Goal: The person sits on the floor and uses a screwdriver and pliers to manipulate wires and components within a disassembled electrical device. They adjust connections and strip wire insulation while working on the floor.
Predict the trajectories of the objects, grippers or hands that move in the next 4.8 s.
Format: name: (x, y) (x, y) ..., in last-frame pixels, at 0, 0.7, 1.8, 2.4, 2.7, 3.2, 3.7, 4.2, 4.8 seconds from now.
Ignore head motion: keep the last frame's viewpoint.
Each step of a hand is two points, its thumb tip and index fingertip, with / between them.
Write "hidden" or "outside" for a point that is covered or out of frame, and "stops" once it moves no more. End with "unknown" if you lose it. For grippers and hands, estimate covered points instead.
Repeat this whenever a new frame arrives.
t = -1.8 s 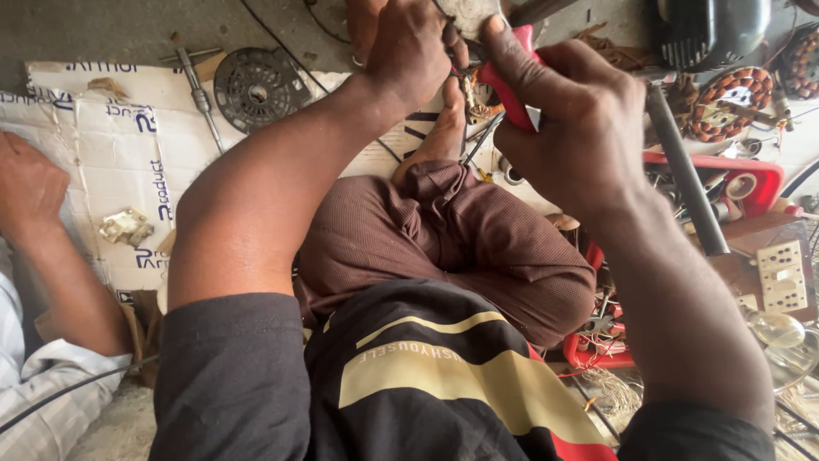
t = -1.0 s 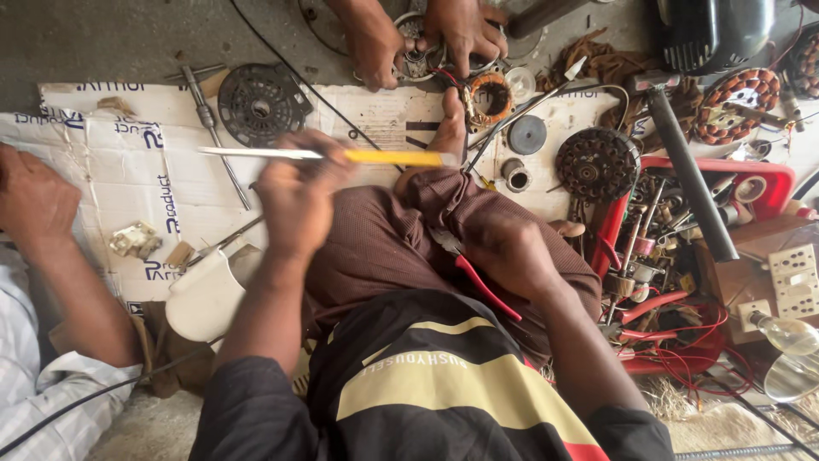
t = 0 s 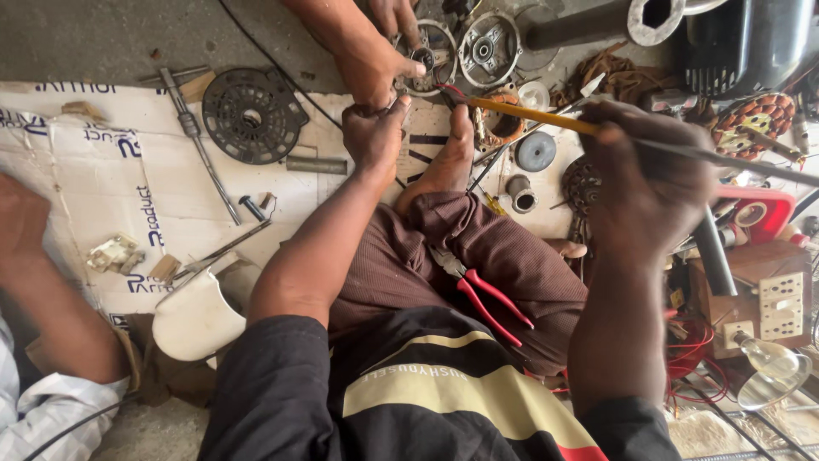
red-handled pliers: (475, 284) (475, 284) (475, 284) (475, 284) (472, 287) (475, 285) (485, 289) (624, 183) (620, 151)
yellow-sleeved screwdriver: (621, 136) (549, 68) (425, 50) (328, 66) (397, 76) (423, 56) (439, 55) hidden hidden
left hand: (405, 97)/(386, 103) (405, 119)/(398, 127) (393, 137)/(389, 133) (328, 64)/(330, 50) (397, 76)/(401, 72) (430, 46)/(432, 49) (447, 38)/(458, 53) (511, 71)/(524, 66) (497, 68)/(486, 60)
right hand: (610, 128)/(639, 119) (516, 58)/(529, 53) (406, 48)/(412, 35) (379, 127)/(390, 81) (475, 295)/(486, 277) (464, 294)/(476, 270) (482, 309)/(484, 263) (565, 211)/(634, 152) (584, 187)/(612, 111)

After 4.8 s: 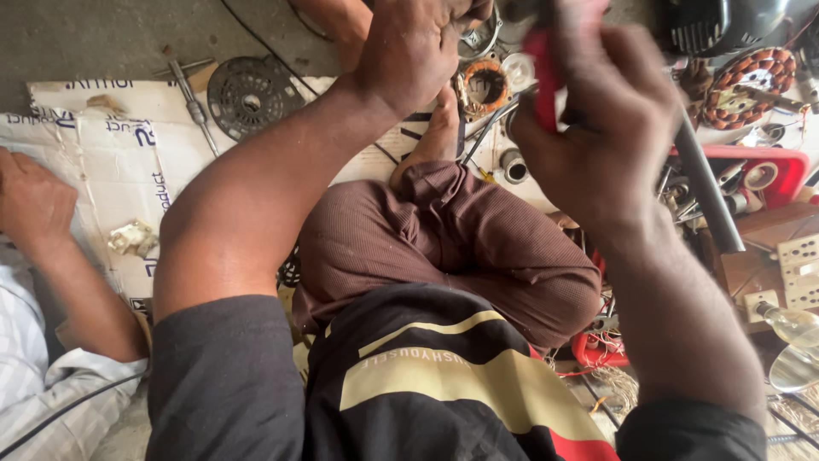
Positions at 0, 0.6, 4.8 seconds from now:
red-handled pliers: (548, 38) (531, 43) (505, 12)
right hand: (539, 103)/outside (545, 98)/outside (534, 28)/(541, 17)

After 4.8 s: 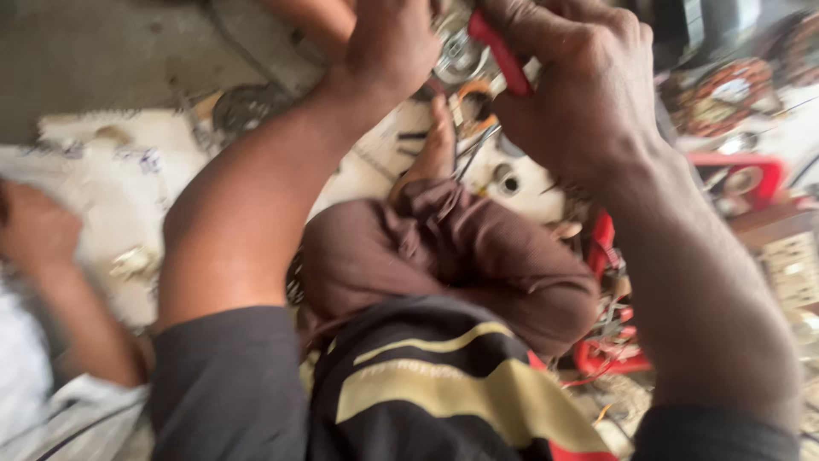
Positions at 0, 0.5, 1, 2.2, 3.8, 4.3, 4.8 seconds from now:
red-handled pliers: (489, 31) (479, 39) (483, 44) (571, 121) (501, 83) (485, 257) (505, 223)
yellow-sleeved screwdriver: hidden hidden hidden (418, 9) hidden (404, 23) (398, 11)
right hand: (517, 45)/(524, 35) (512, 94)/(497, 28) (503, 89)/(489, 26) (557, 177)/(573, 91) (515, 156)/(503, 83) (498, 296)/(483, 243) (511, 264)/(499, 207)

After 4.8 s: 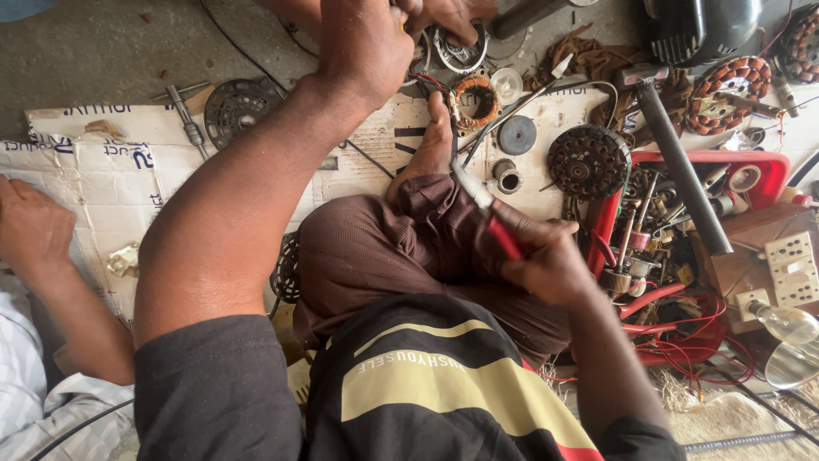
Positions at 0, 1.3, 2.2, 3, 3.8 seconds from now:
red-handled pliers: (496, 228) (484, 249) (469, 256) (471, 262) (512, 78)
yellow-sleeved screwdriver: (395, 10) hidden hidden (384, 45) hidden
left hand: (421, 23)/(442, 38) (160, 215)/(174, 202) unknown
right hand: (501, 268)/(491, 211) (475, 270)/(466, 228) (474, 294)/(468, 243) (476, 300)/(471, 249) (531, 135)/(522, 38)

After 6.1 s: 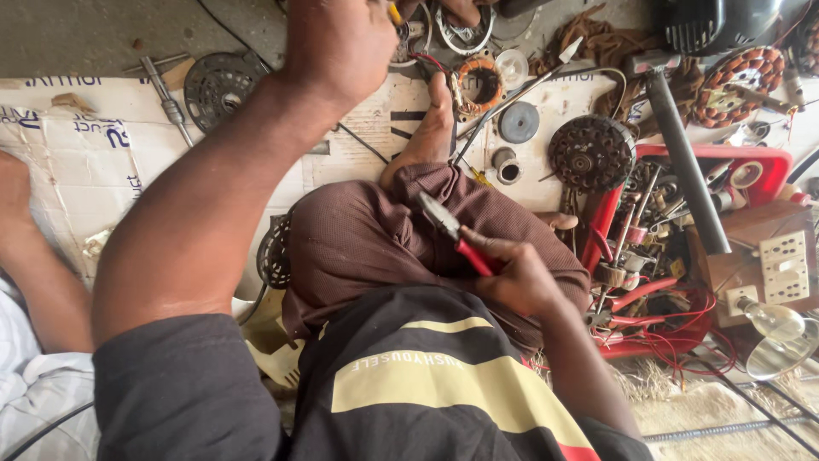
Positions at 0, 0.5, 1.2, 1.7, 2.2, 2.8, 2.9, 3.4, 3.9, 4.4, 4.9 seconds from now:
red-handled pliers: (468, 248) (466, 256) (460, 264) (463, 263) (462, 261) (460, 259) (461, 260) (460, 264) (537, 162) (513, 82) outside
yellow-sleeved screwdriver: (392, 10) (387, 5) (387, 6) outside (394, 3) (406, 6) (408, 6) outside outside outside outside
left hand: (396, 6)/(418, 17) outside/(384, 18) outside/(382, 3) outside/(375, 11) (476, 11)/(484, 15) (445, 24)/(434, 15) (407, 21)/(391, 13) (389, 34)/(370, 14) outside/(455, 2) outside outside/(414, 5)
right hand: (477, 284)/(464, 228) (476, 290)/(461, 238) (471, 295)/(458, 245) (471, 295)/(459, 244) (470, 294)/(459, 243) (469, 293)/(458, 242) (469, 294)/(457, 243) (467, 296)/(457, 246) (534, 221)/(536, 150) (532, 147)/(526, 57) (544, 70)/outside

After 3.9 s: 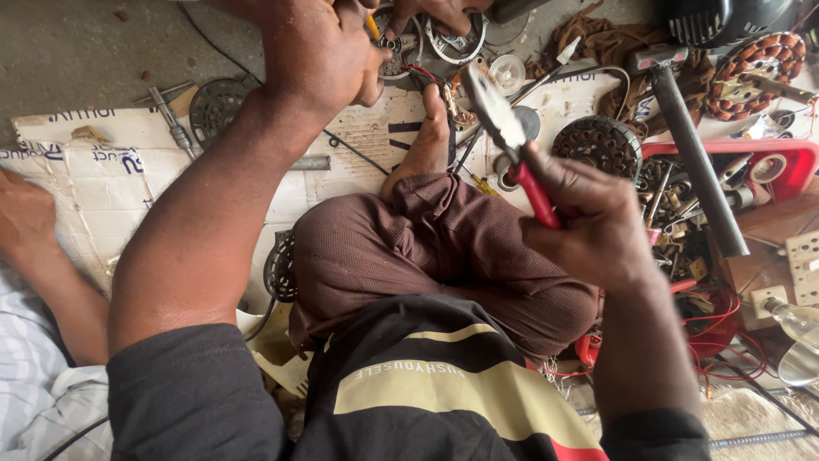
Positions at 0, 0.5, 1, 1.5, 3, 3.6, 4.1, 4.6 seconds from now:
red-handled pliers: (526, 172) (470, 109) (441, 26) (490, 27) (577, 134) (559, 119) (457, 44) (535, 48)
yellow-sleeved screwdriver: (367, 18) (373, 16) (379, 15) hidden outside (388, 15) hidden hidden
left hand: (401, 0)/(426, 16) (366, 4)/(371, 14) (385, 14)/(385, 22) (401, 24)/(389, 31) outside (381, 0)/(374, 1) (398, 9)/(403, 19) (398, 12)/(401, 20)
right hand: (527, 232)/(523, 160) (501, 170)/(475, 87) (504, 94)/(461, 22) (471, 90)/outside (557, 187)/(583, 104) (544, 178)/(562, 86) (488, 87)/(451, 25) (527, 91)/(541, 80)

